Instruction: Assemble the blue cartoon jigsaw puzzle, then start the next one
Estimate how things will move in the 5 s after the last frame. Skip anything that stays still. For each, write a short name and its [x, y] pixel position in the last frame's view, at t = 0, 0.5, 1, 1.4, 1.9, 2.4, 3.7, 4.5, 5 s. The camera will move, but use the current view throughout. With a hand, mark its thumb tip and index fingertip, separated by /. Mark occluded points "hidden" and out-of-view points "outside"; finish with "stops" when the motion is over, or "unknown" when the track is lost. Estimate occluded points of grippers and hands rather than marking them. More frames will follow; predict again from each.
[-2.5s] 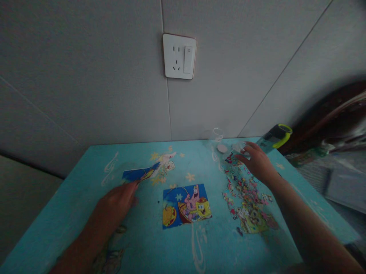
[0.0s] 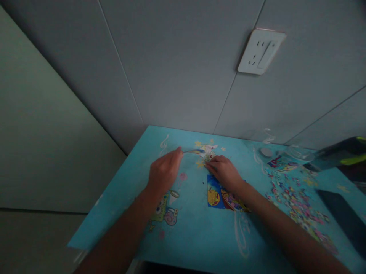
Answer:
blue cartoon reference picture sheet: [189, 151] [193, 164] [193, 164] [193, 164] [193, 164] [193, 164] [184, 154] [186, 139] [187, 139]
assembled blue cartoon jigsaw puzzle: [228, 195] [228, 195] [228, 195] [228, 195] [228, 195] [228, 194] [222, 159] [218, 144] [218, 145]
blue puzzle piece: [206, 163] [235, 173] hidden hidden hidden hidden hidden hidden hidden
left hand: [180, 160]/[183, 153] [196, 176]/[200, 173] [215, 198]/[220, 192] [221, 205]/[227, 200] [220, 203]/[225, 193] [221, 205]/[225, 195] [185, 161]/[186, 155] [190, 146]/[190, 140] [190, 146]/[190, 140]
right hand: [208, 166]/[208, 167] [238, 171]/[238, 176] [231, 183]/[233, 188] [224, 182]/[225, 185] [223, 184]/[224, 181] [235, 186]/[227, 178] [213, 170]/[209, 157] [208, 152]/[207, 143] unknown

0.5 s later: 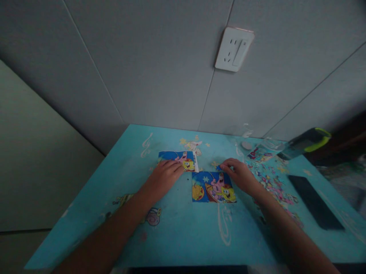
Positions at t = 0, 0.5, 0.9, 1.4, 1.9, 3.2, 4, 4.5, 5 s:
blue cartoon reference picture sheet: [177, 161] [178, 161] [178, 161] [178, 161] [178, 161] [169, 153] [172, 138] stops
assembled blue cartoon jigsaw puzzle: [213, 187] [213, 187] [213, 187] [213, 187] [212, 188] [207, 155] [204, 141] stops
left hand: [182, 173]/[186, 171] [200, 193]/[205, 187] [206, 200]/[212, 194] [204, 198]/[209, 188] [206, 200]/[210, 190] [170, 160]/[172, 154] [175, 145]/[176, 138] [176, 144]/[176, 138] [178, 143]/[177, 137]
right hand: [222, 165]/[222, 170] [215, 177]/[217, 182] [209, 177]/[210, 180] [208, 179]/[209, 176] [219, 180]/[212, 172] [198, 166]/[195, 154] [193, 149]/[193, 140] unknown

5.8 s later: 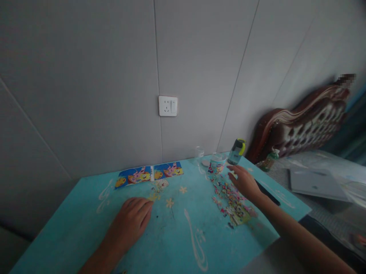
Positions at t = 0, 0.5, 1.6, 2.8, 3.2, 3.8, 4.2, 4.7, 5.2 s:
light blue cartoon reference picture sheet: [216, 167] hidden [131, 217] stops
left hand: [149, 209]/[155, 205] [148, 206]/[153, 202] [125, 239]/[136, 224] [153, 219]/[158, 214] stops

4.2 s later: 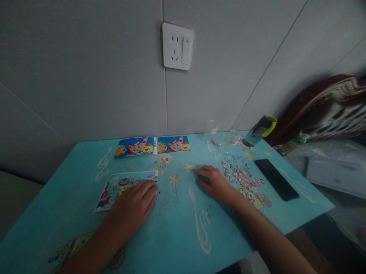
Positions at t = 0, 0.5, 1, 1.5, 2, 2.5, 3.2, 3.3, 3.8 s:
left hand: [155, 198]/[159, 189] [155, 197]/[159, 189] [156, 196]/[159, 190] [156, 196]/[160, 190] [157, 195]/[161, 191] [161, 197]/[166, 188] [166, 194]/[170, 184] [166, 193]/[170, 184] [165, 191]/[170, 180]
right hand: [200, 179]/[192, 172] [228, 161]/[228, 160] [228, 159]/[230, 161] [180, 188]/[183, 193] [176, 192]/[169, 190] [172, 184]/[174, 184] [201, 177]/[198, 176] [201, 178]/[197, 177] [197, 181]/[195, 181]

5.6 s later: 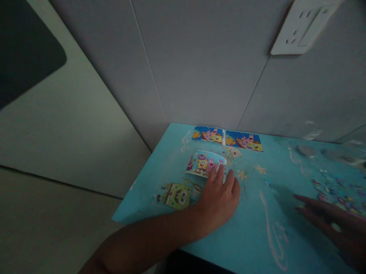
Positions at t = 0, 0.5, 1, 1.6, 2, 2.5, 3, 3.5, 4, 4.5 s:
pale multicolored puzzle piece: hidden [263, 170] [277, 177] [279, 180] [279, 180] [279, 180] [279, 180] [281, 179] [283, 178] [292, 176]
dark blue and white puzzle piece: hidden hidden hidden [315, 185] [316, 185] [243, 208] [242, 217] stops
left hand: [235, 192]/[237, 180] [228, 184]/[229, 176] [220, 180]/[221, 172] [219, 179]/[220, 175] [218, 179]/[221, 175] [221, 178]/[222, 177] [223, 179]/[222, 178] [224, 182]/[226, 178] [225, 184]/[226, 179] [229, 186]/[232, 181]

